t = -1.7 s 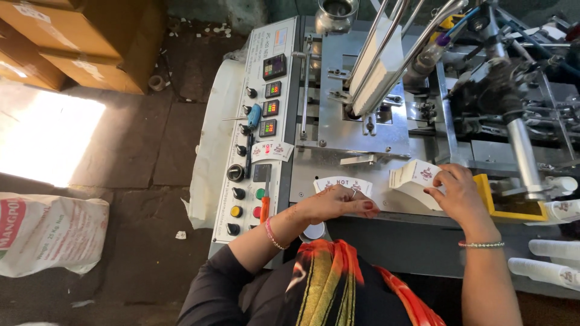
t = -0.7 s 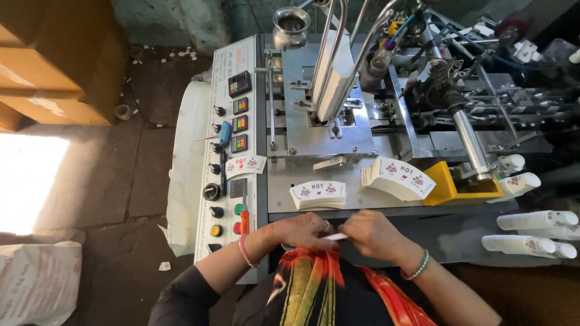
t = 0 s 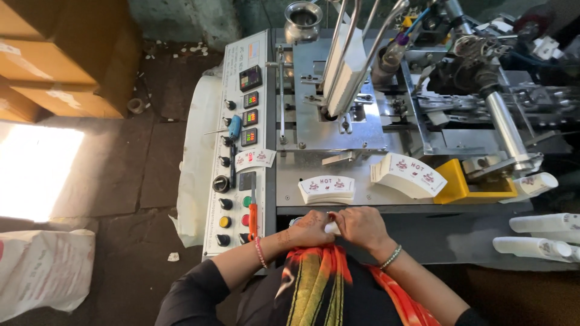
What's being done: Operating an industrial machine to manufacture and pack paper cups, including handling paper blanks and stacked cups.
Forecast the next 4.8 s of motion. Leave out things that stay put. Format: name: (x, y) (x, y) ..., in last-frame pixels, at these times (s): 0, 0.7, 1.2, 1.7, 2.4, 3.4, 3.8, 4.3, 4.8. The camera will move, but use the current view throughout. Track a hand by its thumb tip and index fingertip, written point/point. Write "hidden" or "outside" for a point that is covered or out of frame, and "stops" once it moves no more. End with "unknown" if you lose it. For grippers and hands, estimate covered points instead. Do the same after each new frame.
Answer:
thin bunch of paper cup blanks: (332, 227) (330, 185) hidden hidden hidden hidden hidden hidden hidden
thin bunch of paper cup blanks: hidden hidden (410, 167) (351, 228) (336, 231) hidden hidden hidden hidden
left hand: (332, 236)/(332, 222) (324, 200)/(315, 180) (321, 188)/(317, 186) (339, 236)/(338, 234) (341, 245)/(339, 233) (319, 213)/(318, 185) (324, 200)/(329, 175) (329, 200)/(327, 177) (311, 185)/(321, 169)
right hand: (332, 214)/(344, 225) (345, 186)/(348, 177) (407, 183)/(415, 173) (361, 238)/(358, 224) (337, 229)/(346, 223) (333, 216)/(335, 185) (339, 202)/(340, 182) (331, 206)/(335, 163) (340, 198)/(342, 175)

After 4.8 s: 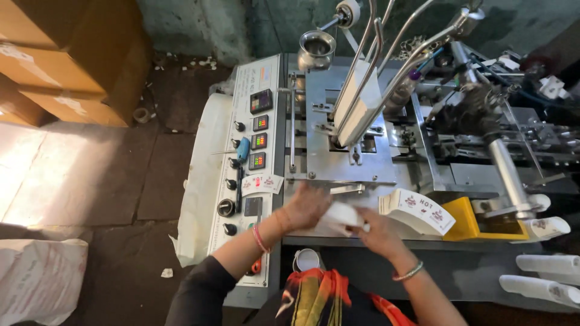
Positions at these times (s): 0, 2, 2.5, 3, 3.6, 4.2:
bunch of printed paper cup blanks: hidden (410, 197) (416, 204) (356, 255) (344, 261) (352, 231)
left hand: (320, 211)/(331, 196) outside (372, 237)/(368, 244) (344, 266)/(352, 262) (341, 269)/(341, 251) (348, 234)/(347, 241)
right hand: (349, 226)/(351, 202) (405, 208)/(403, 190) (411, 222)/(415, 213) (368, 265)/(373, 259) (351, 260)/(360, 256) (366, 232)/(369, 225)

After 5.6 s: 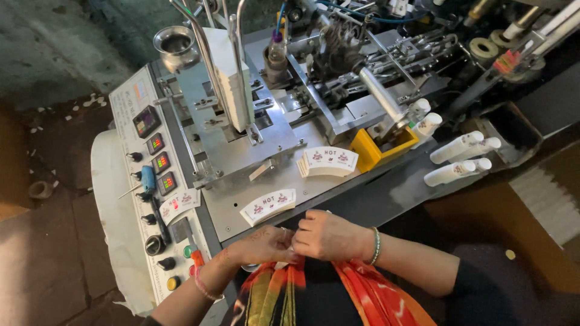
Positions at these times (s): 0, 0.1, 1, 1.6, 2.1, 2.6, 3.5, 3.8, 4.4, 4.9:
bunch of printed paper cup blanks: (269, 206) (269, 206) (269, 206) (270, 206) (258, 213) (258, 213) (258, 213) (271, 208) (273, 199) (245, 181)
thin bunch of paper cup blanks: (290, 249) (289, 240) (272, 193) hidden hidden hidden hidden hidden hidden hidden
thin bunch of paper cup blanks: hidden hidden hidden (328, 159) (292, 225) (294, 241) (270, 191) hidden hidden hidden
left hand: (296, 255)/(296, 248) (299, 251)/(296, 239) (266, 202)/(268, 201) (276, 216)/(261, 200) (293, 234)/(297, 234) (303, 252)/(296, 246) (269, 201)/(270, 203) (275, 221)/(265, 200) (266, 210)/(265, 195) (257, 161)/(236, 136)
right hand: (304, 243)/(305, 241) (304, 241)/(300, 237) (282, 190)/(269, 182) (332, 172)/(329, 159) (303, 237)/(299, 227) (309, 237)/(296, 235) (279, 199)/(271, 184) (285, 218)/(276, 190) (286, 209)/(279, 191) (258, 189)/(254, 187)

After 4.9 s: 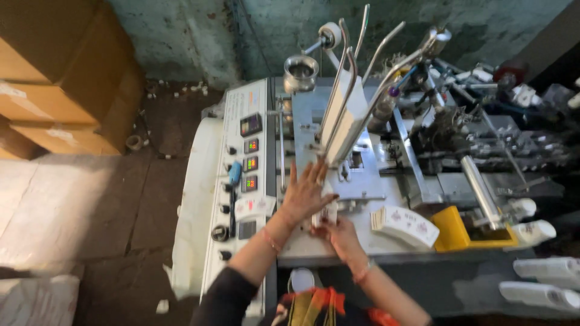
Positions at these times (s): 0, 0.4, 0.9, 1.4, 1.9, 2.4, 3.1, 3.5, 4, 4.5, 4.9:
bunch of printed paper cup blanks: (324, 212) (329, 191) (355, 61) hidden hidden hidden hidden hidden hidden hidden hidden
long stack of nested white paper cups: hidden hidden hidden hidden hidden hidden outside outside outside (571, 238) (544, 200)
left hand: (339, 198)/(327, 168) (316, 189)/(298, 158) (324, 243)/(320, 240) (315, 215)/(313, 211) (329, 139)/(324, 135) (338, 146)/(334, 144) (433, 243)/(426, 237) (442, 253)/(434, 248) (517, 235)/(509, 231) (541, 239)/(533, 235) (517, 256)/(508, 254)
right hand: (323, 222)/(319, 219) (344, 207)/(345, 198) (365, 83)/(370, 82) (415, 222)/(412, 213) outside/(517, 318) outside outside outside outside outside (567, 205)/(561, 187)

